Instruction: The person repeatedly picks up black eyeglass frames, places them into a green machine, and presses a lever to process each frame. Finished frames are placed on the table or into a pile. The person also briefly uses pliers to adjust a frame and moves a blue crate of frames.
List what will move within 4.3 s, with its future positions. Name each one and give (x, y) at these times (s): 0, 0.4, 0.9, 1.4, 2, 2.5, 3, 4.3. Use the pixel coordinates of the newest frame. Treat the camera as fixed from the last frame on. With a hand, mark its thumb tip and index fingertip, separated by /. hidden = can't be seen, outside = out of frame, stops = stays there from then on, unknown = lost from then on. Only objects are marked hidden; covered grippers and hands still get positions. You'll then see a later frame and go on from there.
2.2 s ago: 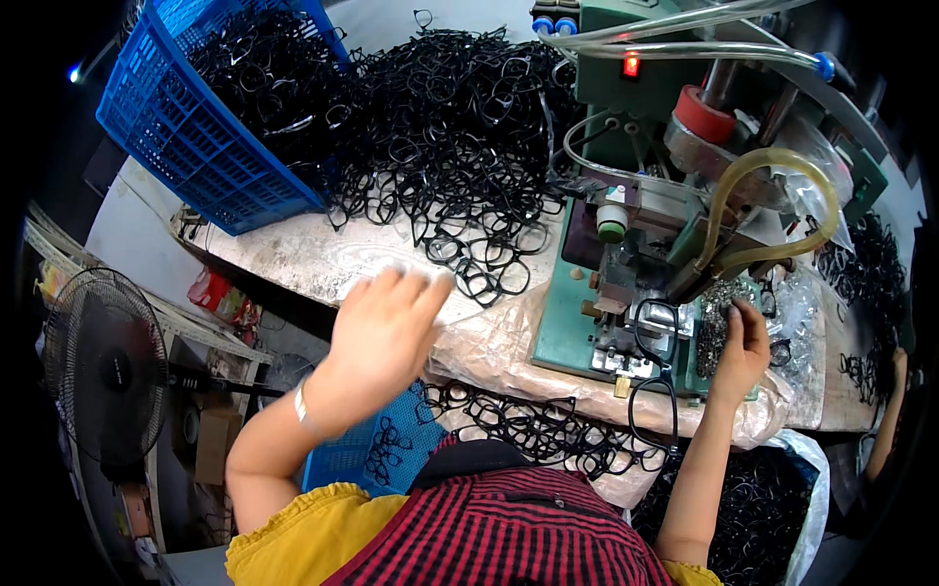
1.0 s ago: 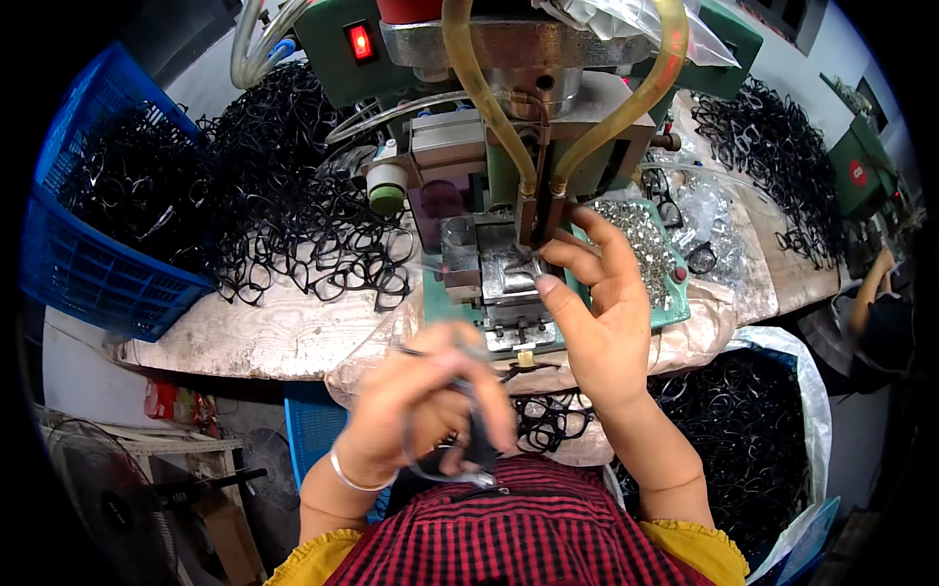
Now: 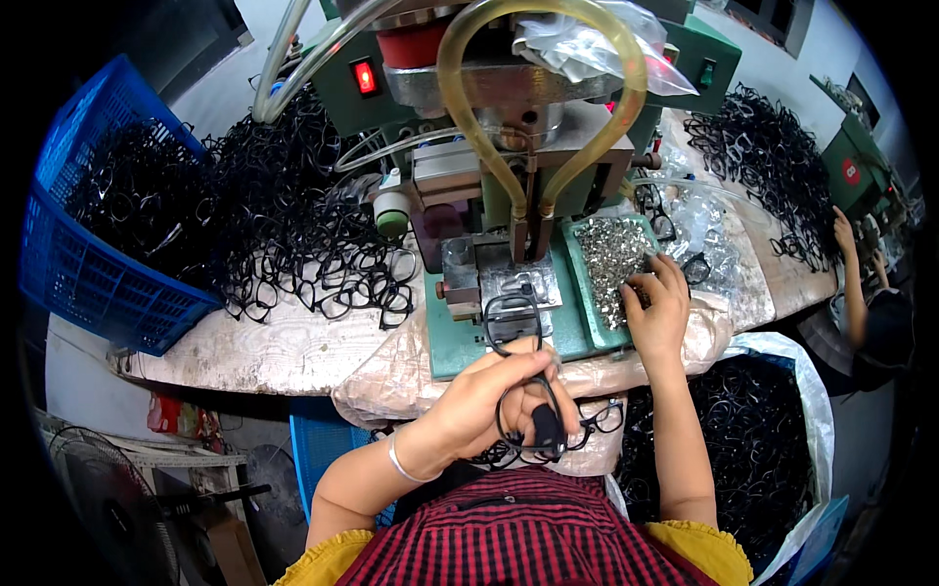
black eyeglass frame: (522, 369) (529, 357) (525, 359) (525, 359) (525, 359) (516, 338) hidden hidden
left hand: (531, 348)/(547, 366) (539, 328)/(562, 350) (347, 316)/(348, 305) (252, 291)/(244, 303) (338, 297)/(335, 299) (562, 416)/(532, 418) (508, 413)/(504, 389) (319, 297)/(317, 285)
right hand: (631, 286)/(637, 278) (601, 277)/(601, 266) (629, 248)/(630, 238) (656, 305)/(658, 296) (541, 271)/(560, 240) (584, 284)/(587, 254) (562, 259)/(568, 241) (602, 284)/(601, 271)

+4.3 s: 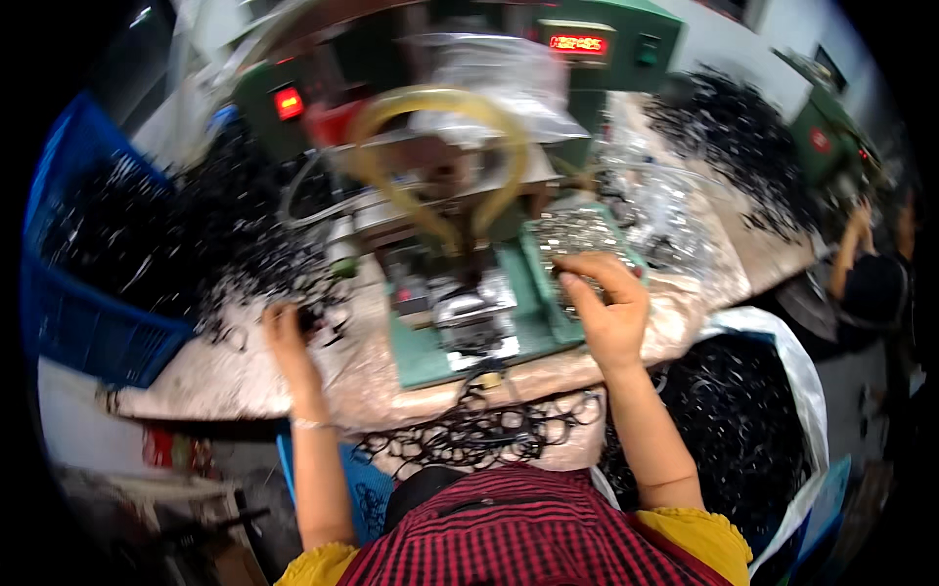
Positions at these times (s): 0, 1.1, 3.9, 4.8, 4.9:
black eyeglass frame: (311, 319) (484, 342) hidden hidden hidden
left hand: (287, 315)/(284, 303) (478, 385)/(491, 371) (357, 330)/(380, 319) (494, 325)/(516, 345) (488, 340)/(518, 363)
right hand: (564, 278)/(562, 264) (601, 276)/(607, 267) (438, 291)/(427, 234) (562, 271)/(562, 258) (584, 256)/(586, 246)

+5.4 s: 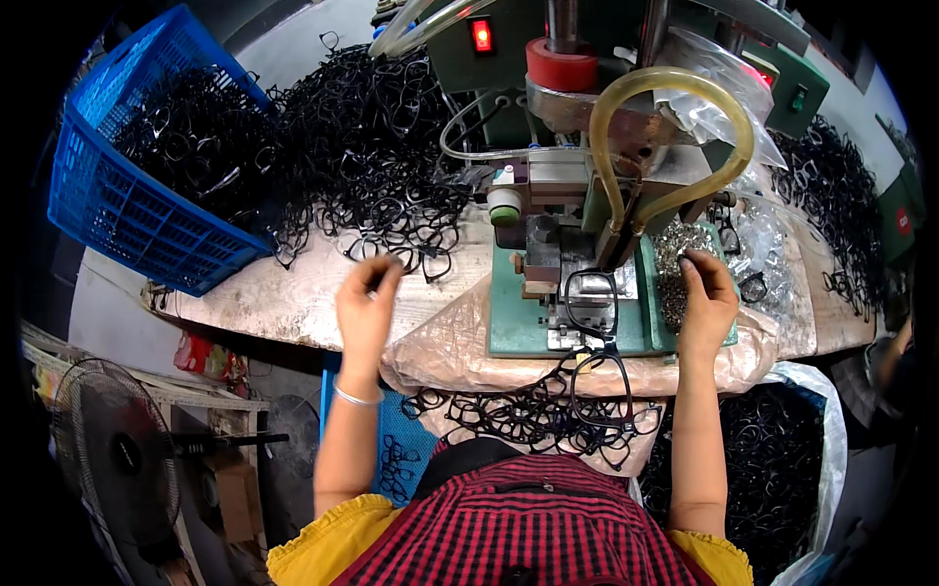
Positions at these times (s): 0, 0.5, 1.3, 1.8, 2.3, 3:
black eyeglass frame: hidden hidden (357, 155) (433, 135) (477, 182) (597, 329)
left hand: (403, 269)/(404, 263) (414, 226)/(409, 220) (333, 140)/(351, 135) (387, 145)/(392, 132) unknown
right hand: (688, 263)/(691, 253) (717, 333)/(721, 324) (614, 270)/(640, 226) (749, 289)/(754, 287) (662, 278)/(672, 268) (717, 280)/(718, 274)

